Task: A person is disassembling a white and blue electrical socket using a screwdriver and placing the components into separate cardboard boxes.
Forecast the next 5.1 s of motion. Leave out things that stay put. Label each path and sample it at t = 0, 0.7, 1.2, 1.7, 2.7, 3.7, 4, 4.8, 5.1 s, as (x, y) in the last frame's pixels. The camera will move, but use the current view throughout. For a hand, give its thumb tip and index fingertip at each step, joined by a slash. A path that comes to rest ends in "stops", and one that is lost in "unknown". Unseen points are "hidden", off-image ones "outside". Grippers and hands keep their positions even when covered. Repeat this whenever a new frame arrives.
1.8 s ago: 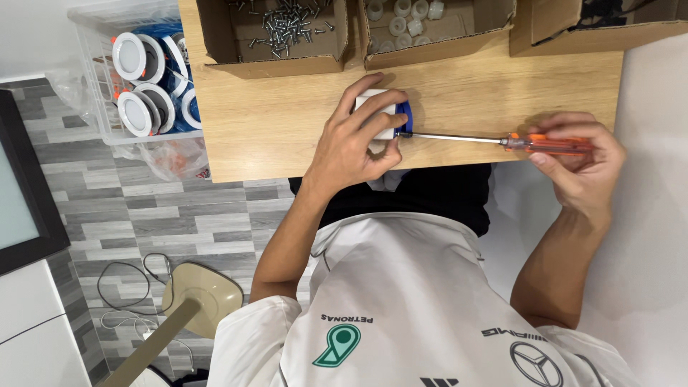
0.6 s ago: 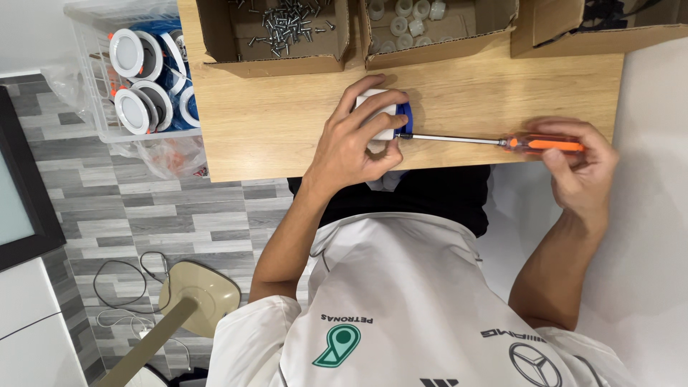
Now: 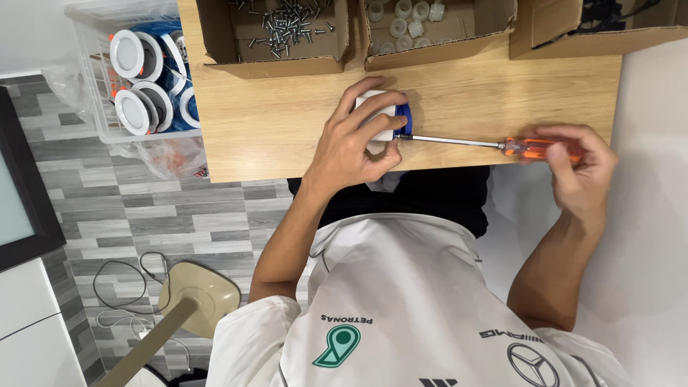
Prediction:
orange-handled screwdriver: (502, 145) (504, 147) (512, 148) (522, 122) (491, 109) stops
white socket housing: (375, 114) (375, 114) (375, 113) (375, 119) (384, 132) (377, 131) (394, 145) (404, 134) (406, 130)
blue and black socket insert with lid: (404, 119) (404, 119) (402, 114) (402, 119) (401, 126) (377, 126) (394, 141) (370, 147) (395, 166)
small metal screw: (397, 137) (397, 137) (405, 136) (330, 67) hidden hidden hidden hidden hidden
black rubber gasket: hidden hidden hidden hidden hidden hidden hidden (370, 149) (398, 167)
left hand: (389, 137)/(401, 127) (389, 136)/(400, 128) (403, 136)/(397, 143) (325, 74)/(319, 73) (410, 145)/(412, 102) (392, 147)/(388, 95) (408, 163)/(411, 108) (339, 147)/(369, 111) (370, 177)/(383, 144)
right hand: (550, 144)/(541, 134) (554, 147)/(552, 140) (567, 155)/(568, 149) (573, 138)/(575, 133) (518, 128)/(535, 117) (515, 119)/(533, 108) (399, 168)/(425, 96) (405, 161)/(416, 115) (417, 154)/(416, 137)

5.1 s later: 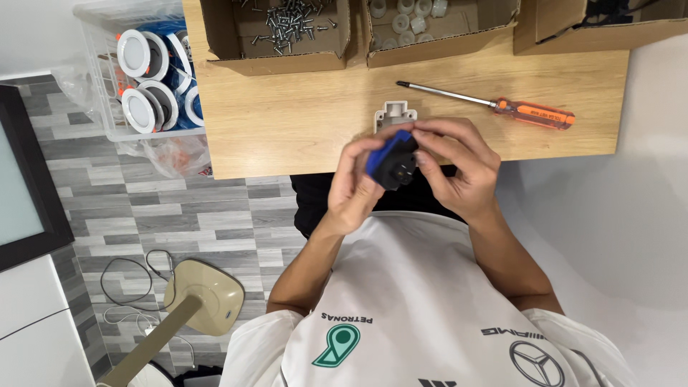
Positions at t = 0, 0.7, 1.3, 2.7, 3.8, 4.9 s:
orange-handled screwdriver: (488, 103) (488, 103) (488, 103) (469, 170) (437, 211) (433, 196)
blue and black socket insert with lid: (392, 160) (420, 188) (363, 166) (368, 155) (399, 153) (403, 151)
black rubber gasket: (396, 161) (424, 186) (507, 122) hidden hidden hidden
left hand: (368, 171)/(381, 139) (402, 201)/(409, 154) (356, 187)/(347, 127) (392, 184)/(367, 129) (415, 157)/(406, 127) (418, 154)/(412, 128)
right hand: (415, 148)/(414, 131) (441, 166)/(432, 171) (566, 118)/(554, 123) (467, 183)/(461, 159) (445, 211)/(427, 187) (440, 208)/(429, 183)

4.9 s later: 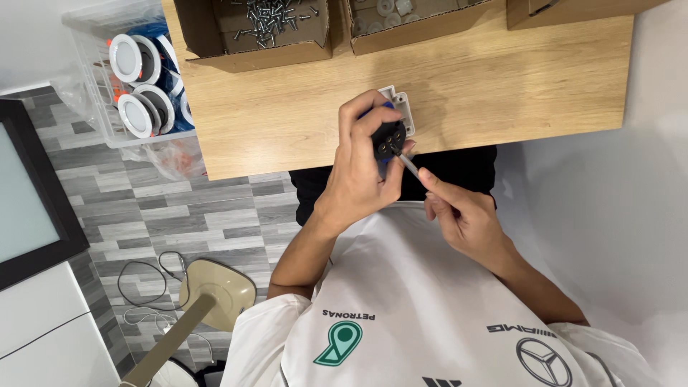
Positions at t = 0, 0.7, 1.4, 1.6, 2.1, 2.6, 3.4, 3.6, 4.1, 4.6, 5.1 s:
orange-handled screwdriver: (428, 183) (426, 185) (433, 199) (423, 188) (421, 189) (415, 206) (507, 94) (508, 78) (505, 81) (515, 82) (515, 82)
blue and black socket insert with lid: (388, 138) (385, 140) (388, 144) (378, 140) (383, 141) (381, 151) (303, 201) (310, 219) (340, 199) (397, 201) (423, 206)
left hand: (406, 140)/(396, 113) (405, 143)/(394, 116) (411, 149)/(402, 120) (403, 140)/(385, 111) (403, 140)/(389, 105) (404, 150)/(385, 120) (334, 224)/(295, 170) (324, 240)/(308, 195) (301, 188)/(354, 172) (374, 178)/(413, 164) (387, 176)/(428, 177)
right hand: (435, 195)/(422, 170) (434, 196)/(421, 171) (441, 209)/(423, 182) (433, 201)/(419, 177) (428, 202)/(417, 177) (428, 215)/(407, 190) (498, 104)/(495, 94) (497, 83)/(489, 83) (496, 94)/(495, 84) (384, 229)/(392, 201) (430, 237)/(428, 197)

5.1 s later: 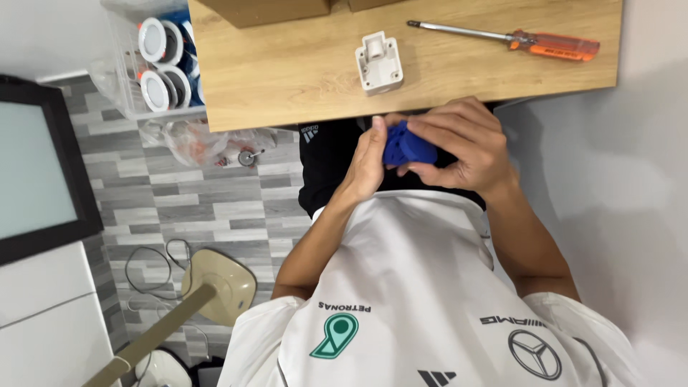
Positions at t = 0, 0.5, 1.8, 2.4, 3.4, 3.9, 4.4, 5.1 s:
white socket housing: (378, 63) (378, 63) (378, 63) (378, 63) (378, 63) (379, 64) (382, 69) (390, 80)
blue and black socket insert with lid: (406, 146) (403, 138) (391, 98) (391, 88) (389, 67) hidden hidden hidden
left hand: (374, 120)/(416, 129) (379, 112)/(418, 137) (399, 113)/(397, 60) (397, 105)/(386, 49) (384, 74)/(379, 27) unknown
right hand: (407, 164)/(408, 126) (442, 88)/(442, 130) (411, 150)/(424, 88) (414, 101)/(412, 87) (405, 97)/(414, 85) (363, 86)/(383, 11) (375, 89)/(383, 25) (405, 88)/(402, 40)

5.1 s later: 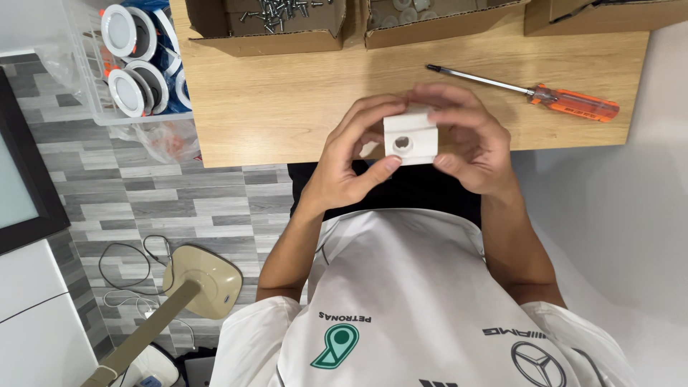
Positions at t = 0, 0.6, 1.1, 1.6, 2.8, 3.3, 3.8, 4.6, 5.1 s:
white socket housing: (411, 138) (405, 120) (410, 119) (417, 117) outside hidden hidden hidden hidden
left hand: (403, 162)/(403, 102) (404, 138)/(392, 79) (409, 146)/(392, 83) (397, 148)/(387, 87) (381, 148)/(380, 126) (320, 158)/(322, 148) (123, 133)/(136, 126) (253, 55)/(242, 46) (203, 55)/(194, 50)
right hand: (433, 161)/(431, 108) (406, 154)/(425, 95) (412, 148)/(448, 85) (412, 158)/(452, 81) outside unknown

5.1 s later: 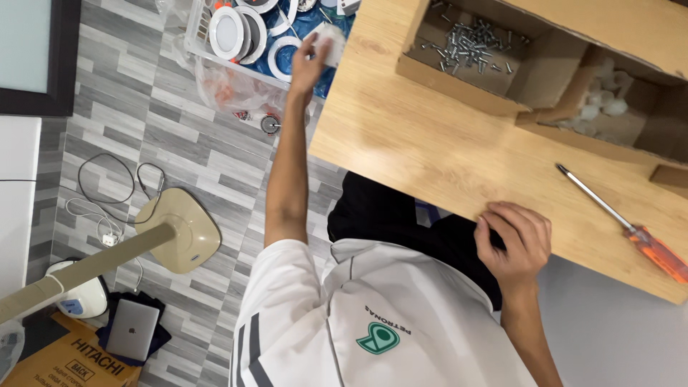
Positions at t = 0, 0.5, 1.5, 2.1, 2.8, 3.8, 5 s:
white and blue socket: (327, 45) (357, 105) (534, 224) (532, 218) (530, 213) (531, 213) (524, 212)
white plastic cable gland: hidden hidden (563, 237) (557, 229) (553, 227) (556, 230) (565, 239)
left hand: (328, 42)/(315, 31) (355, 141)/(321, 68) (562, 243)/(582, 232) (561, 249)/(580, 222) (553, 242)/(568, 218) (554, 236)/(577, 222) (575, 247)/(581, 233)
right hand: (484, 209)/(483, 217) (484, 222)/(487, 225) (515, 218)/(552, 201) (510, 221)/(547, 199) (505, 221)/(544, 196) (507, 222)/(542, 199) (504, 219)/(542, 204)

